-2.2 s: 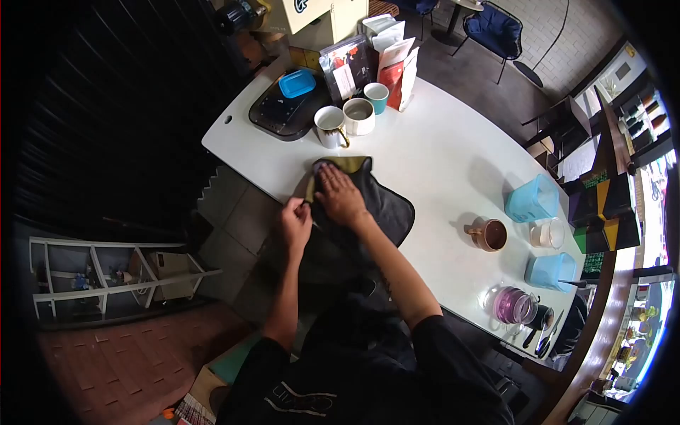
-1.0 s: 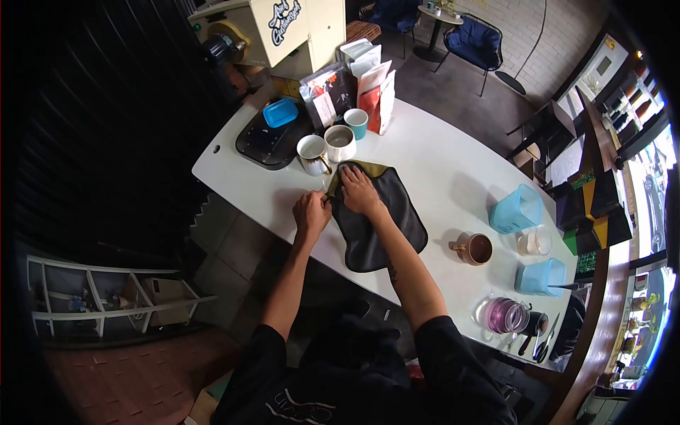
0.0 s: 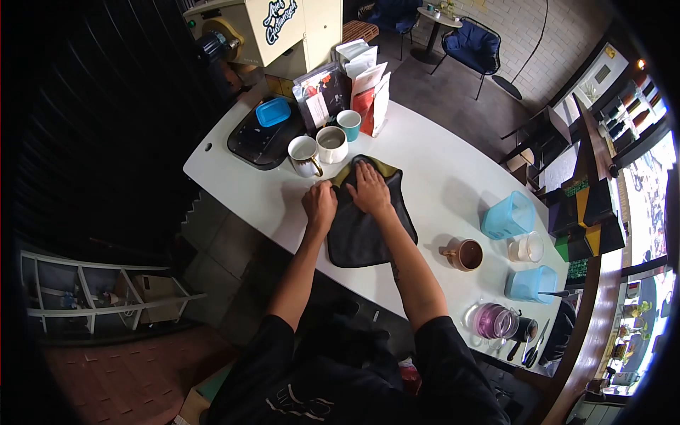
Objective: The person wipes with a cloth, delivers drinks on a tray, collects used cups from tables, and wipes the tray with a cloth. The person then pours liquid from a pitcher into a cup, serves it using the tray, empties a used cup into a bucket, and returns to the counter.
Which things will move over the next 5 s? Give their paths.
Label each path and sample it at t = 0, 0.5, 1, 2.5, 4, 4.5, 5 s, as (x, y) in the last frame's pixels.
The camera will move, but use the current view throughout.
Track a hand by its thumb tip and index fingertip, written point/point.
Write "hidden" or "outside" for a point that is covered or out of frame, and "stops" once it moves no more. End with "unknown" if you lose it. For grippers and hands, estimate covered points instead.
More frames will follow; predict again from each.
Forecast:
dark grey and olive cloth: (368, 212) (386, 226) (381, 265) (448, 302) (466, 291) (458, 292) (445, 312)
left hand: (331, 189)/(329, 185) (365, 205)/(363, 207) (349, 271)/(350, 267) (434, 303)/(436, 297) (467, 287)/(489, 269) (452, 298)/(475, 285) (427, 322)/(443, 312)
right hand: (348, 185)/(359, 163) (380, 216)/(395, 197) (361, 277)/(373, 255) (438, 307)/(461, 297) unknown

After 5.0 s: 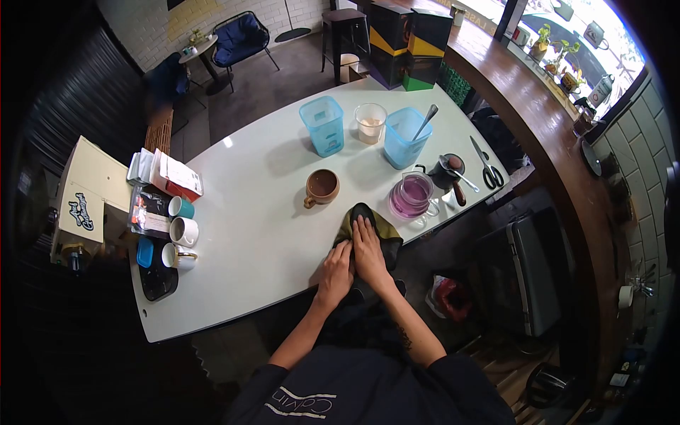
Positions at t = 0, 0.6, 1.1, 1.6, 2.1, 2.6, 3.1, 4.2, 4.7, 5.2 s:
dark grey and olive cloth: (370, 236) (378, 246) (463, 287) (533, 287) stops
left hand: (350, 262)/(350, 242) (374, 263)/(373, 247) (486, 292)/(493, 281) (523, 296)/(527, 287) (481, 264)/(478, 264) (355, 233)/(363, 237) (408, 285)/(409, 292) outside outside (410, 419)/(407, 414)
right hand: (357, 245)/(358, 221) (385, 267)/(376, 248) (489, 298)/(490, 290) (552, 304)/(558, 302) (487, 254)/(482, 257) (434, 251)/(435, 265) (446, 313)/(436, 320) outside outside outside

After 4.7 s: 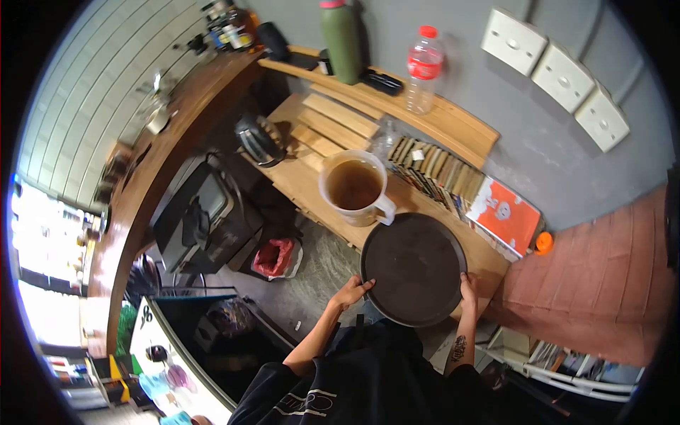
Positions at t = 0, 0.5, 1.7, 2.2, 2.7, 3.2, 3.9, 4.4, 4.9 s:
round dark serving tray: (413, 269) (329, 317) outside outside outside outside outside outside outside
brown ceramic mug: (200, 421) (200, 421) (200, 421) (200, 421) (200, 423) (197, 420) outside outside outside
left hand: (375, 281)/(377, 286) (306, 330)/(312, 327) outside outside outside outside outside outside outside
right hand: (461, 272)/(460, 272) (399, 275)/(405, 279) (224, 411)/(228, 402) (208, 421)/(209, 421) outside outside/(206, 424) outside outside outside

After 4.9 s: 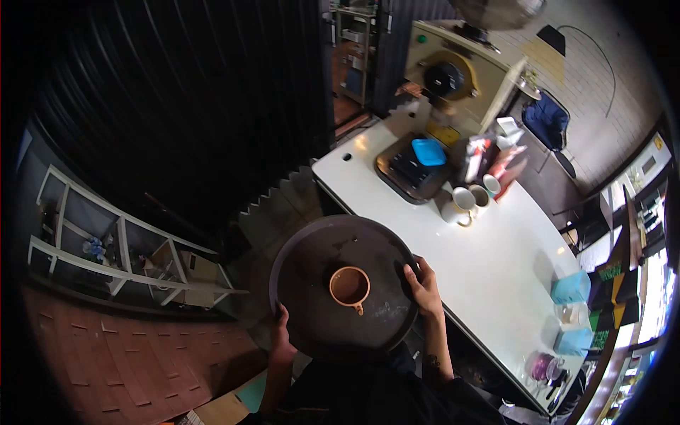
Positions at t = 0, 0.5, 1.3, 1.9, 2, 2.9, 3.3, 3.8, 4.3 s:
round dark serving tray: (344, 287) (276, 217) (263, 122) (305, 93) (314, 83) (392, 63) (424, 69) (474, 78) (501, 78)
brown ceramic mug: (348, 287) (282, 211) (267, 119) (307, 91) (316, 81) (394, 63) (426, 68) (477, 78) (504, 78)
left hand: (281, 306)/(289, 302) (229, 235)/(239, 236) (233, 120)/(232, 129) (287, 83)/(285, 89) (298, 75)/(297, 81) (383, 51)/(381, 56) (419, 57)/(416, 62) (466, 66)/(464, 71) (491, 65)/(490, 70)
right hand: (406, 267)/(406, 258) (322, 183)/(334, 182) (301, 108)/(309, 117) (337, 97)/(336, 105) (346, 83)/(344, 90) (414, 75)/(411, 79) (442, 83)/(437, 85) (493, 91)/(490, 94) (518, 90)/(516, 93)

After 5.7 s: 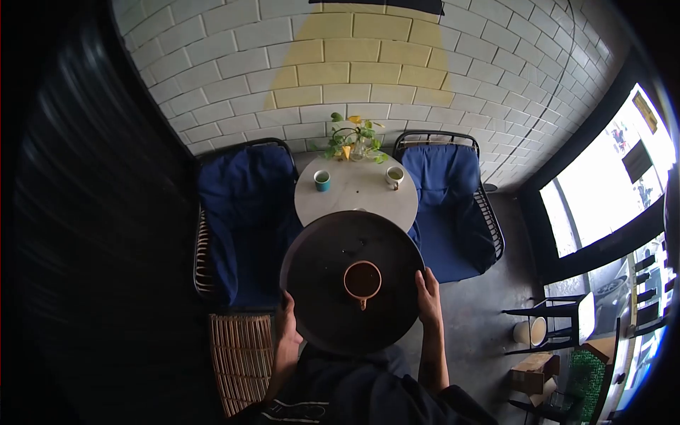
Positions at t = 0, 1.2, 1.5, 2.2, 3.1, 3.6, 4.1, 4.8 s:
round dark serving tray: (353, 282) (292, 232) (298, 229) (312, 223) (311, 229) (299, 248) (302, 244) (306, 239)
brown ceramic mug: (362, 280) (293, 234) (300, 230) (314, 223) (309, 202) (322, 170) (329, 182) (330, 182)
teal cup with white interior: (322, 181) (322, 181) (328, 177) (364, 175) (360, 170) stops
left hand: (285, 295)/(293, 291) (259, 268)/(267, 270) unknown
right hand: (417, 273)/(413, 268) (318, 188)/(317, 165) (325, 185)/(326, 170) (359, 180)/(363, 163) (314, 211)/(296, 191) (322, 180)/(315, 159) (326, 191)/(324, 172) (359, 172)/(358, 162)

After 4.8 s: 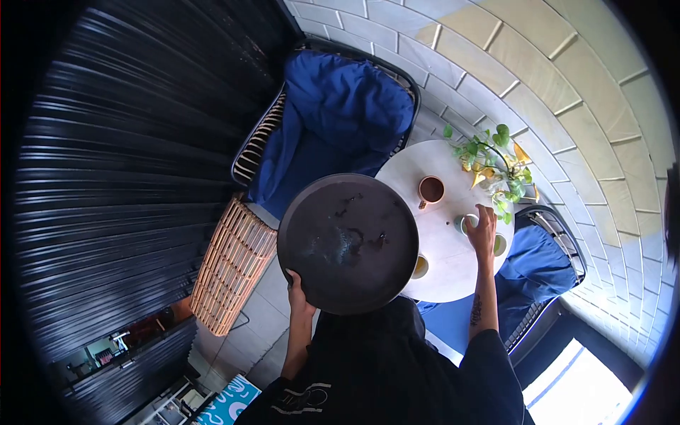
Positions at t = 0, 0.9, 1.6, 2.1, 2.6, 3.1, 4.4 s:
round dark serving tray: (347, 243) (353, 251) (384, 319) (406, 415) outside outside outside
teal cup with white interior: (466, 224) (440, 270) (356, 369) outside outside outside outside
left hand: (290, 269)/(304, 263) (289, 260)/(306, 254) (330, 288)/(339, 286) (400, 395)/(402, 390) outside/(416, 424) outside outside/(425, 418)
right hand: (467, 218)/(477, 205) (433, 272)/(454, 252) (346, 365)/(372, 360) outside outside outside outside

